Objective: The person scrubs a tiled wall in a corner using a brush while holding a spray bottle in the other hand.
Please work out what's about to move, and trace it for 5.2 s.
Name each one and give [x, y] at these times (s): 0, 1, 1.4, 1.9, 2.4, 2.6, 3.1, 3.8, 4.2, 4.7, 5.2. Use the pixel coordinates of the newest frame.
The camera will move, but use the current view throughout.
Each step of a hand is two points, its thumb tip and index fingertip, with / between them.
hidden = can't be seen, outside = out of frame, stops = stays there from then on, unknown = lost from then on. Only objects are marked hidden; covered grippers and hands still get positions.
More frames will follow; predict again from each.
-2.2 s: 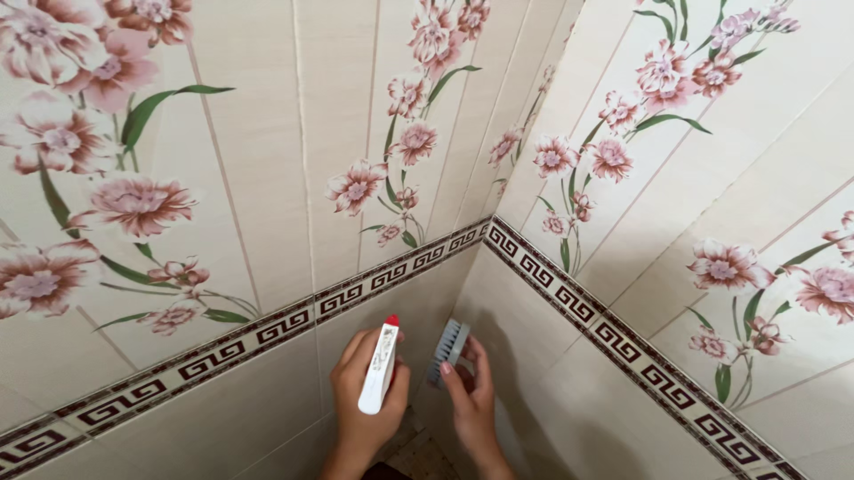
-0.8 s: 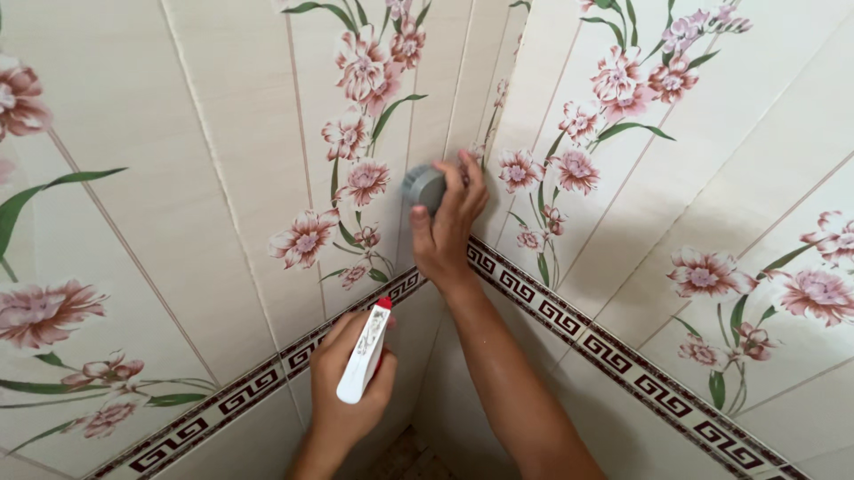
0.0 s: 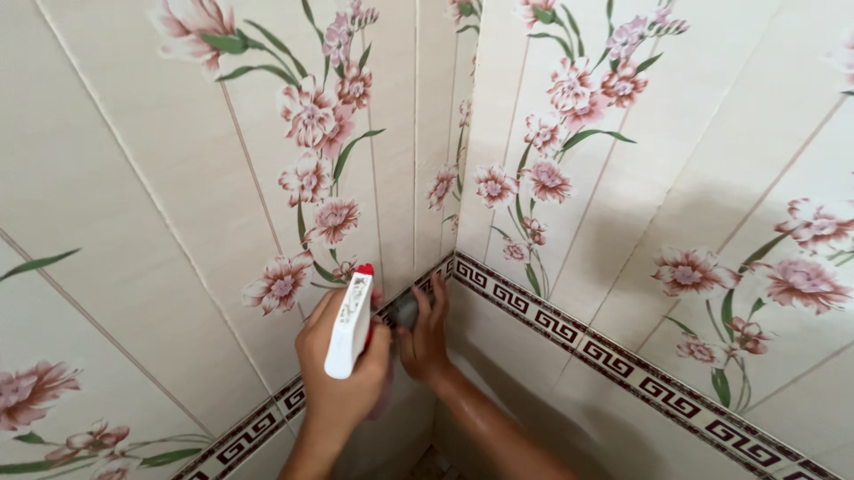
pink spray bottle with white trigger head: [352, 340] [327, 324] [326, 323] [324, 325] [319, 324] [318, 320] [309, 328] [307, 333] [299, 336] [305, 342] [272, 337]
grey scrub brush: [404, 309] [415, 233] [428, 1] [442, 234] outside outside [429, 200] [423, 25] [437, 91] [399, 254] [371, 25]
left hand: [376, 322]/[373, 292] [351, 307]/[355, 275] [350, 309]/[354, 279] [349, 310]/[350, 279] [343, 311]/[344, 278] [338, 309]/[339, 279] [329, 317]/[328, 284] [328, 325]/[329, 295] [322, 321]/[321, 289] [331, 326]/[332, 295] [299, 321]/[296, 286]
right hand: [401, 319]/[417, 286] [408, 244]/[430, 199] [412, 13]/outside [431, 244]/[477, 213] [425, 17]/outside [444, 19]/outside [435, 226]/[411, 186] [403, 58]/outside [445, 127]/[420, 83] [392, 267]/[414, 224] [363, 64]/outside

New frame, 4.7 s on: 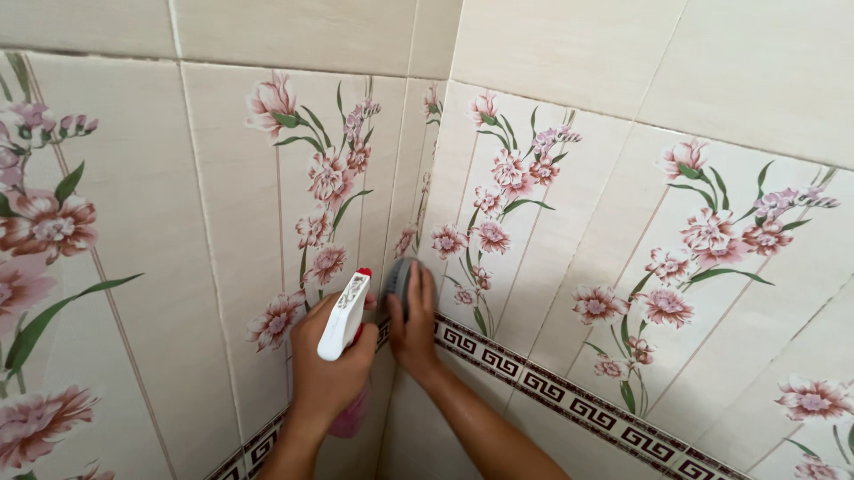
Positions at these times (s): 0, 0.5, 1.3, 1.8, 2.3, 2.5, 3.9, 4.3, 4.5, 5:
pink spray bottle with white trigger head: [343, 336] [323, 327] [327, 307] [340, 313] [337, 358] [325, 417] outside outside outside outside
grey scrub brush: [399, 284] [408, 112] [391, 151] [395, 273] [389, 309] [390, 300] [412, 370] [402, 387] [415, 321] [392, 415]
left hand: [364, 323]/[367, 298] [344, 315]/[344, 287] [350, 292]/[349, 266] [363, 302]/[367, 278] [359, 351]/[362, 323] [347, 410]/[351, 381] [357, 479]/[357, 445] [368, 478]/[367, 444] [372, 478]/[372, 445] outside/[373, 458]
right hand: [391, 295]/[413, 259] [398, 136]/[429, 86] [379, 161]/[402, 123] [387, 281]/[401, 253] [386, 323]/[400, 290] [392, 315]/[404, 287] [410, 371]/[420, 372] [409, 364]/[398, 378] [410, 317]/[416, 315] [401, 396]/[392, 406]

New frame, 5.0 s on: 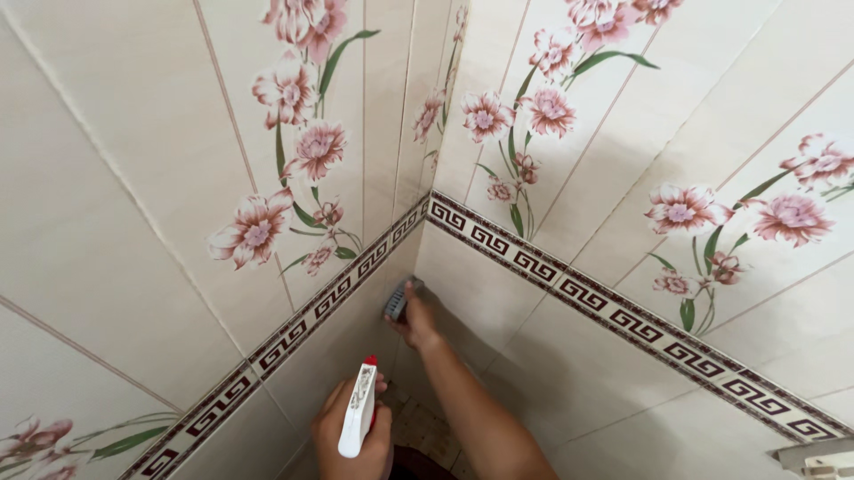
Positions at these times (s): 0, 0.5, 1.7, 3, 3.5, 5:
pink spray bottle with white trigger head: [358, 416] [355, 400] [378, 376] [374, 375] [369, 386] [353, 431]
grey scrub brush: [399, 300] [416, 224] [413, 271] [412, 274] [408, 283] [406, 310]
left hand: [377, 407]/[375, 374] [372, 391]/[370, 359] [391, 374]/[387, 355] [387, 368]/[382, 344] [380, 379]/[375, 357] [366, 421]/[361, 388]
right hand: [409, 282]/[399, 291] [411, 229]/[418, 216] [410, 274]/[411, 270] [412, 269]/[411, 273] [404, 279]/[407, 283] [406, 295]/[402, 295]

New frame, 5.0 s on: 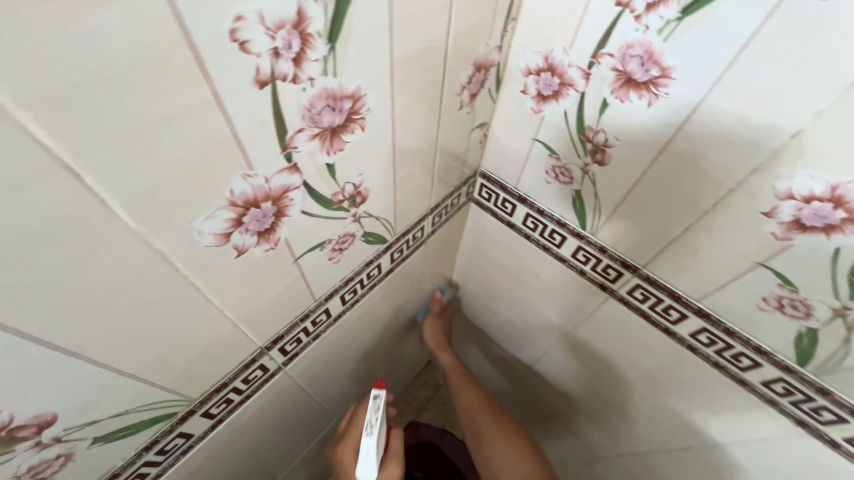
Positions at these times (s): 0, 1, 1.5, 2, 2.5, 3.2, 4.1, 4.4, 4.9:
pink spray bottle with white trigger head: [372, 437] [371, 447] [382, 435] [380, 439] [391, 438] [389, 443] [364, 441] [347, 443] [356, 452]
grey scrub brush: [438, 300] [440, 314] [431, 281] [428, 278] [451, 273] [459, 306] [418, 309] [370, 228] [406, 311]
left hand: [388, 427]/[383, 390] [375, 425]/[387, 422] [398, 433]/[393, 412] [398, 435]/[392, 376] [417, 431]/[415, 393] [412, 434]/[406, 394] [381, 435]/[373, 396] [364, 433]/[351, 391] [378, 438]/[367, 397]
right hand: [438, 284]/[434, 283] [447, 295]/[442, 299] [428, 281]/[447, 270] [415, 285]/[447, 256] [433, 295]/[459, 249] [446, 325]/[471, 287] [432, 284]/[440, 285] [366, 242]/[405, 195] [408, 302]/[434, 290]

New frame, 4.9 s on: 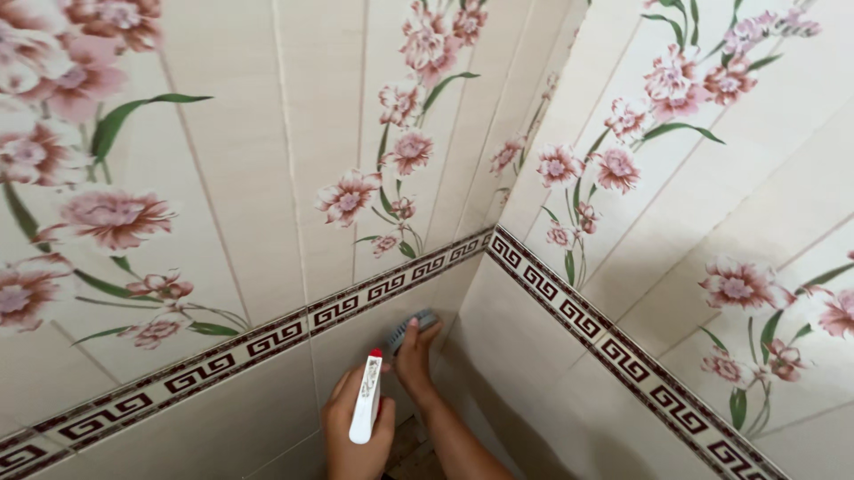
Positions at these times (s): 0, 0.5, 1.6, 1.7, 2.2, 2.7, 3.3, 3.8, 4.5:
pink spray bottle with white trigger head: [366, 404] [360, 382] [358, 375] [357, 377] [339, 385] [316, 404] [278, 422] [289, 421] [291, 410]
grey scrub brush: [412, 329] [439, 262] [444, 298] [427, 274] [431, 297] [385, 313] [330, 356] [340, 283] [337, 248]
left hand: [383, 399]/[381, 365] [375, 378]/[373, 344] [378, 369]/[376, 337] [376, 372]/[375, 340] [359, 379]/[357, 348] [331, 398]/[328, 363] [298, 412]/[288, 375] [306, 411]/[300, 375] [309, 401]/[304, 365]
right hand: [416, 320]/[438, 317] [434, 268]/[467, 246] [438, 292]/[465, 279] [415, 284]/[445, 264] [412, 304]/[452, 286] [375, 322]/[409, 290] [317, 367]/[323, 349] [321, 301]/[335, 271] [320, 271]/[332, 234]

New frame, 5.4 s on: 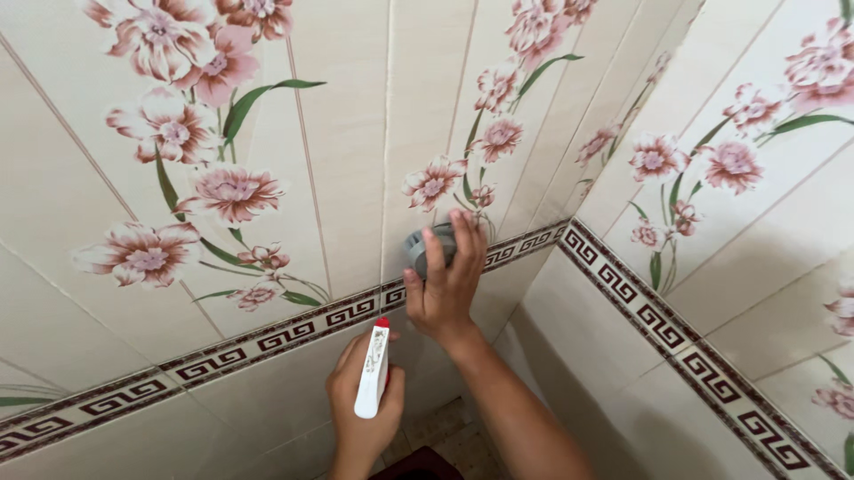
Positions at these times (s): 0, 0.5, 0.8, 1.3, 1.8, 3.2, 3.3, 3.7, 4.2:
pink spray bottle with white trigger head: [372, 376] [377, 326] [392, 348] [350, 355] [347, 285] [319, 293] [320, 294] [323, 312] [313, 306]
grey scrub brush: [432, 248] [433, 279] [435, 270] [466, 128] [451, 166] outside [440, 36] [399, 168] outside
left hand: [390, 367]/[385, 328] [402, 316]/[406, 287] [423, 325]/[422, 291] [376, 341]/[378, 296] [388, 263]/[382, 219] [362, 267]/[365, 217] [360, 270]/[365, 220] [364, 279]/[368, 227] [355, 289]/[357, 237]
right hand: [410, 266]/[428, 233] [411, 292]/[432, 269] [406, 289]/[423, 260] [438, 152]/[461, 97] [421, 182]/[442, 141] outside [407, 76]/outside [366, 202]/[366, 156] outside

